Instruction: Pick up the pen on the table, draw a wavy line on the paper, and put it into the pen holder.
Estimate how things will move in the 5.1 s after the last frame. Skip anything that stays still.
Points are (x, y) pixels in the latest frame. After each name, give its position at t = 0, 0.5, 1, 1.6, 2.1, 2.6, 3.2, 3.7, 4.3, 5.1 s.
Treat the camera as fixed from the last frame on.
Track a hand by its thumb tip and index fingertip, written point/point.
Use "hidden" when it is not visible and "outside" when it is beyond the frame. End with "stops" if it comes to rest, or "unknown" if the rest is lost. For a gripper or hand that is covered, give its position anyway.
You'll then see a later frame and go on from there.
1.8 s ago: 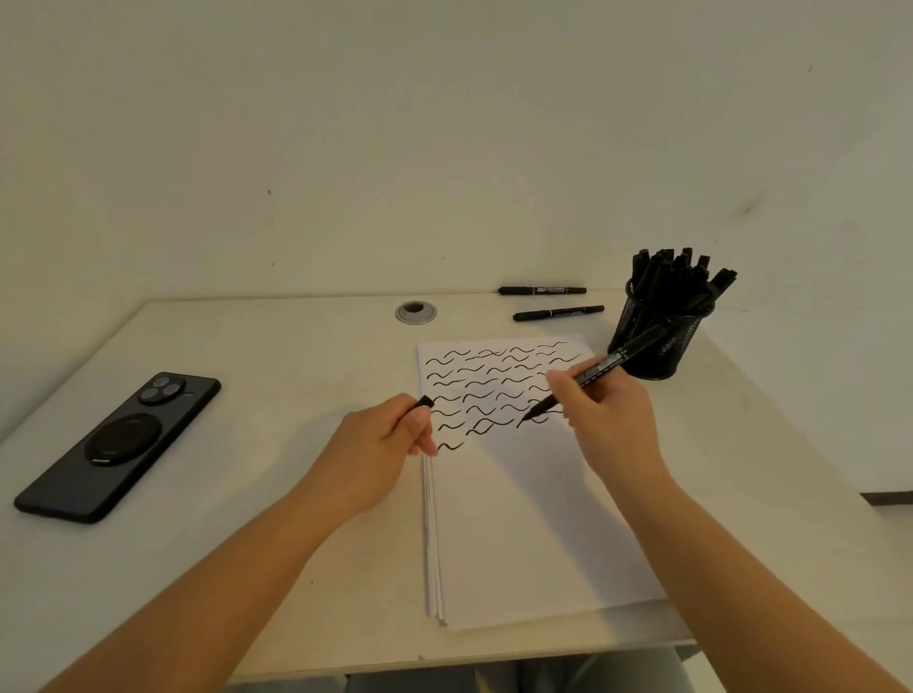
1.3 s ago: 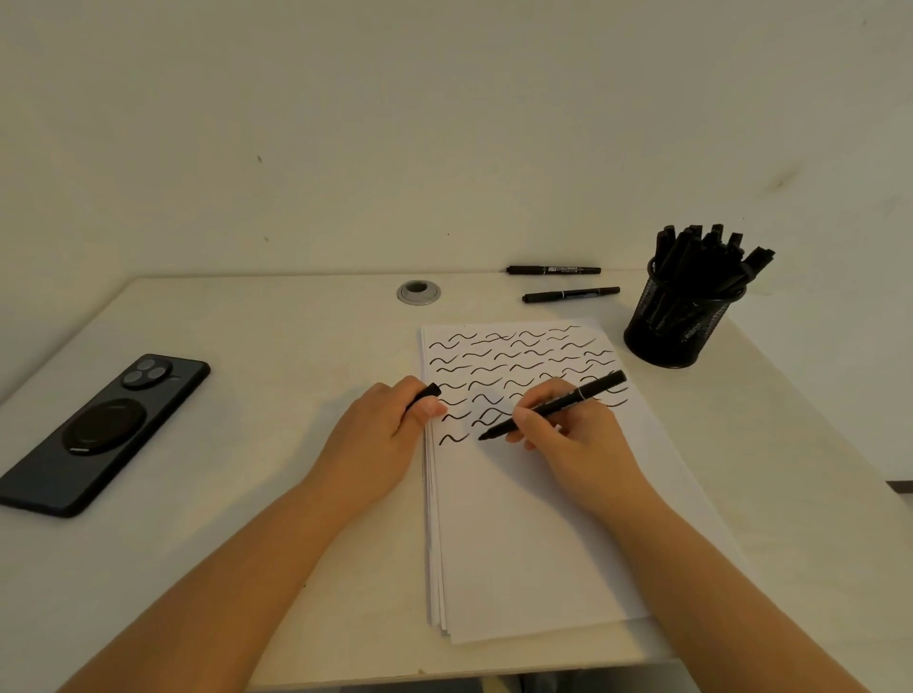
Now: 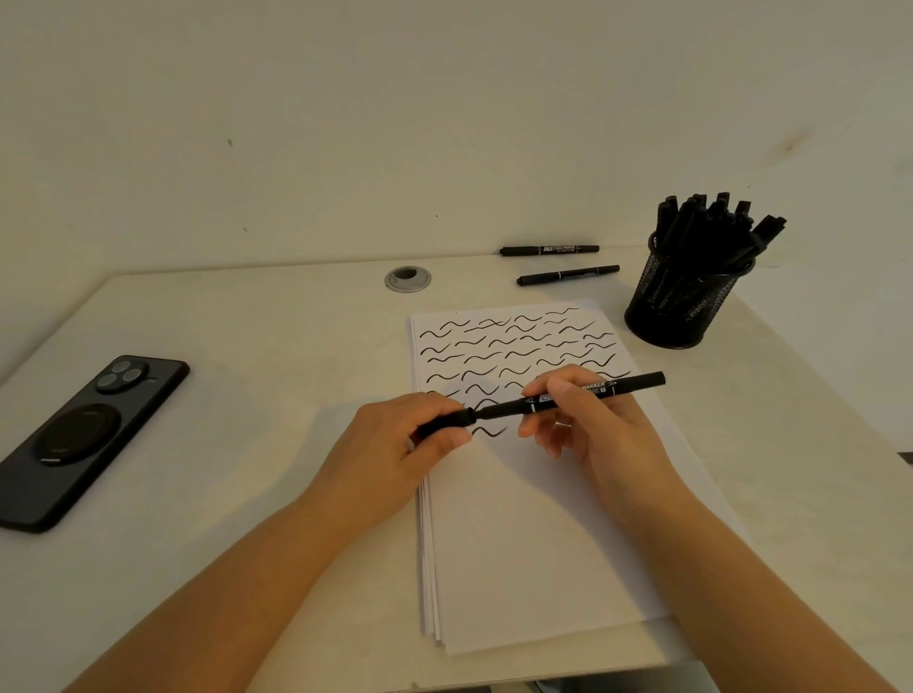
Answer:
black marker pen: (559, 399) (532, 417) (527, 417) (528, 418) (491, 390) (503, 377) (740, 240) (803, 191) (757, 219) hidden
black marker pen: (568, 274) (568, 274) (568, 274) (568, 274) (568, 274) (568, 274) (568, 274) (568, 274) (572, 276) (569, 242)
left hand: (466, 428)/(476, 423) (483, 433)/(491, 447) (477, 428)/(476, 458) (472, 426)/(477, 463) (426, 387)/(428, 395) (479, 354)/(482, 361) (588, 262)/(588, 256) (559, 273)/(555, 258) (553, 278)/(543, 264) (547, 249)/(540, 253)
right hand: (542, 379)/(525, 398) (513, 413)/(522, 420) (516, 420)/(518, 423) (506, 422)/(518, 421) (549, 385)/(545, 388) (500, 387)/(497, 367) (720, 231)/(742, 207) (781, 188)/(815, 169) (739, 220)/(756, 171) (752, 239)/(753, 199)

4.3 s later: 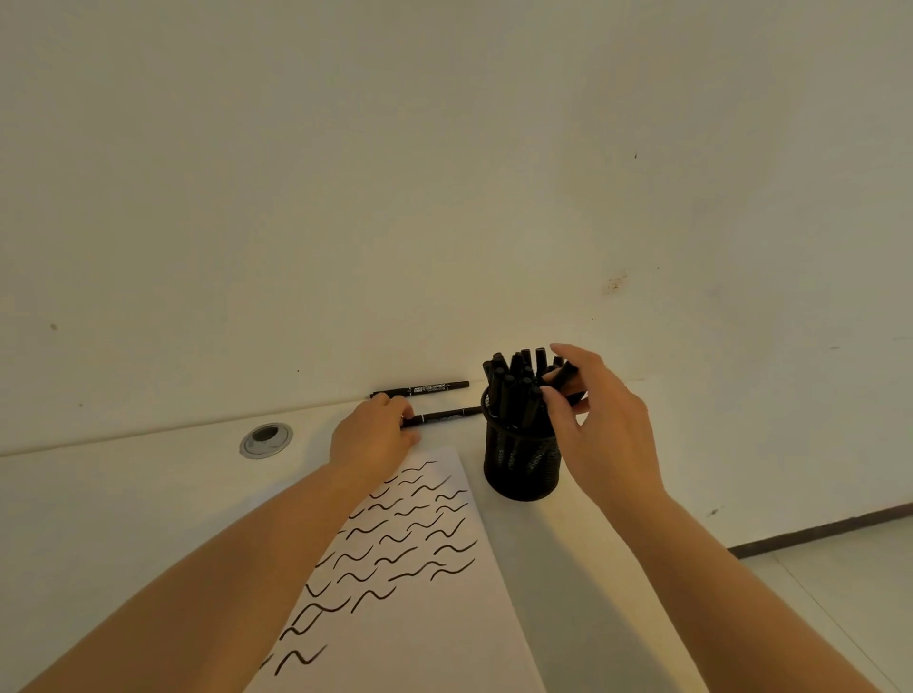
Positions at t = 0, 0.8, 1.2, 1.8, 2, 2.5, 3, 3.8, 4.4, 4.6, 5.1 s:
black marker pen: (442, 416) (424, 391) (437, 481) (402, 562) (394, 571) (451, 546) (419, 586) (462, 556) (433, 595) (420, 605) (393, 624)
left hand: (417, 425)/(410, 409) (395, 406)/(393, 407) (402, 503)/(411, 515) (324, 636)/outside (319, 642)/outside (251, 606)/(270, 638) (243, 609)/(267, 620) (241, 644)/(266, 646) (271, 673)/(293, 676) (276, 678)/(298, 680) (294, 688)/outside
right hand: (543, 384)/(547, 341) (552, 405)/(550, 365) (428, 473)/(414, 490) (361, 554)/(353, 613) (345, 565)/(334, 628) (394, 558)/(378, 565) (367, 608)/(362, 618) (420, 559)/(414, 572) (405, 600)/(366, 621) (395, 612)/(359, 630) (367, 635)/(365, 639)

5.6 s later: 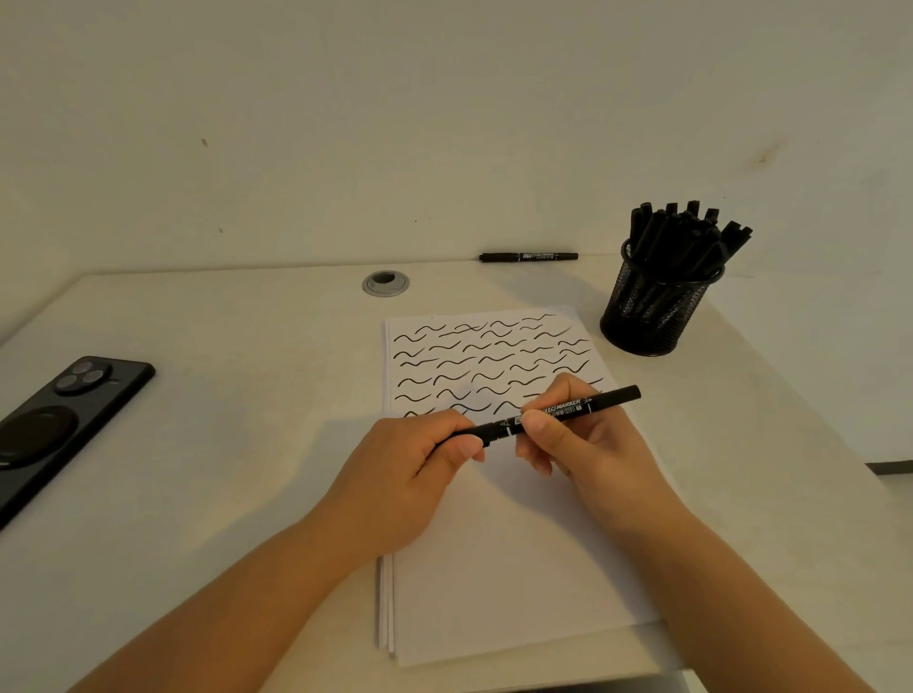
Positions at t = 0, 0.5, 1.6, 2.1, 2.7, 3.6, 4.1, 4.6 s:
black marker pen: (539, 419) (543, 415) (670, 269) (742, 178) (696, 216) hidden hidden hidden
black marker pen: (529, 257) (529, 257) (529, 257) (532, 258) (524, 267) (538, 248) (538, 408) (574, 401)
left hand: (475, 436)/(487, 462) (475, 432)/(497, 460) (595, 221)/(591, 233) (522, 247)/(526, 245) (515, 259)/(509, 254) (519, 254)/(516, 253) (521, 438)/(515, 446) (514, 444)/(522, 490)
right hand: (525, 417)/(529, 424) (515, 415)/(528, 425) (654, 254)/(666, 231) (738, 160)/(770, 125) (701, 213)/(692, 169) (654, 256)/(648, 248) (572, 378)/(542, 394) (548, 400)/(517, 434)

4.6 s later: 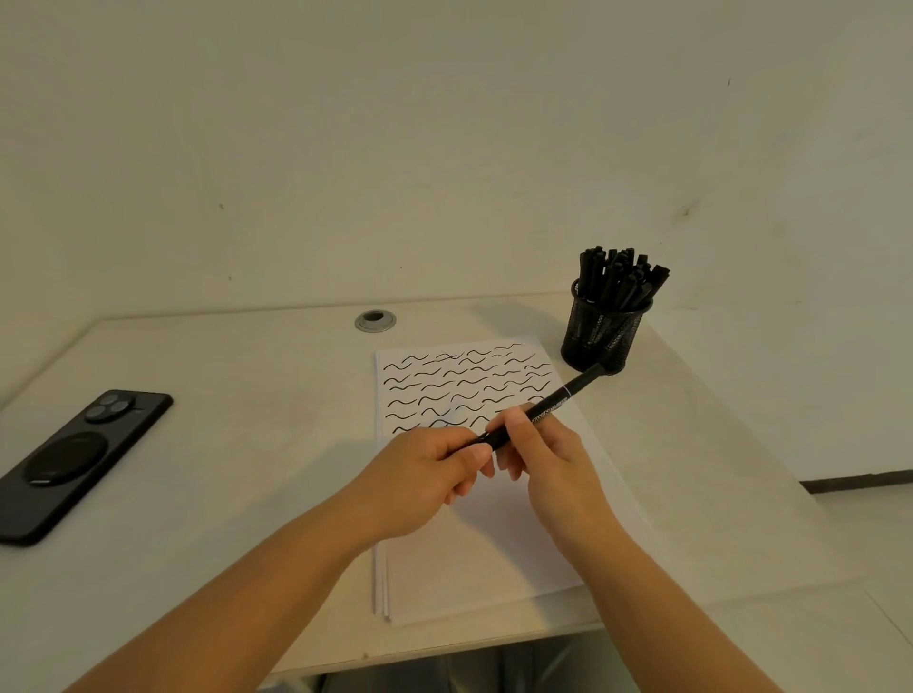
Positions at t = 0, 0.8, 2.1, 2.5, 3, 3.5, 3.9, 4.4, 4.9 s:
black marker pen: (535, 412) (620, 377) (571, 386) (555, 396) (524, 414) (518, 419) (517, 423) (500, 412) (545, 391)
left hand: (484, 443)/(490, 477) (433, 401)/(435, 415) (458, 423)/(462, 423) (461, 427)/(465, 426) (465, 435)/(470, 438) (469, 432)/(472, 453) (469, 434)/(471, 461) (459, 421)/(464, 434) (529, 364)/(526, 363)
right hand: (509, 406)/(485, 433) (582, 375)/(577, 382) (553, 380)/(538, 383) (534, 389)/(520, 397) (514, 402)/(521, 411) (501, 420)/(514, 424) (497, 425)/(511, 426) (527, 401)/(538, 405) (527, 413)/(529, 397)

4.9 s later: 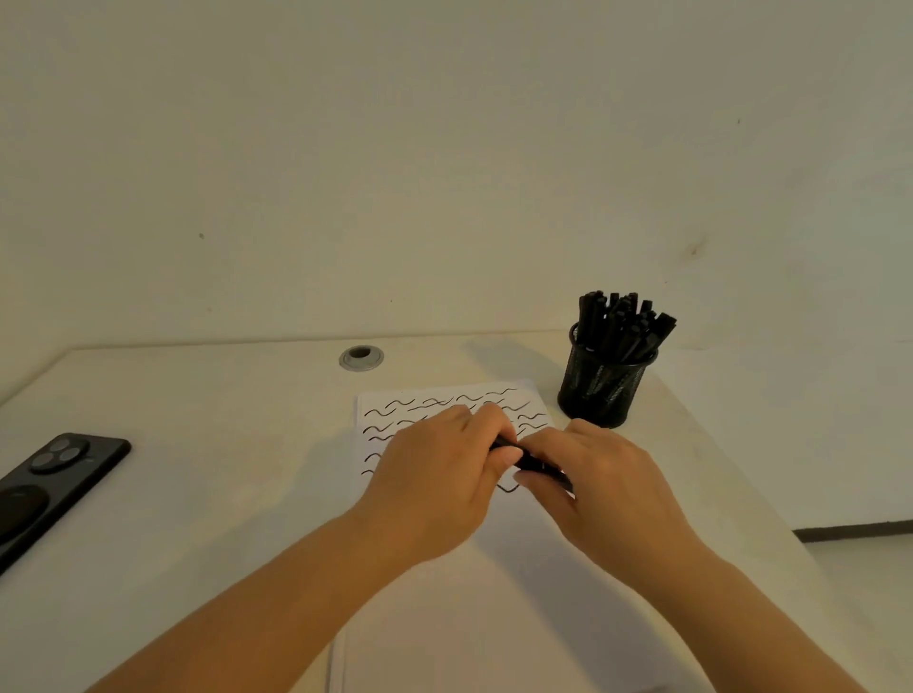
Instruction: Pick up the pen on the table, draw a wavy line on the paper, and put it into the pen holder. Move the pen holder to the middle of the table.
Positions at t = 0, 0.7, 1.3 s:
black marker pen: (535, 463) (760, 323) (681, 323)
left hand: (517, 434)/(515, 429) (617, 388)/(564, 318) (647, 376)/(587, 308)
right hand: (515, 485)/(517, 467) (777, 301)/(808, 289) (682, 316)/(718, 294)

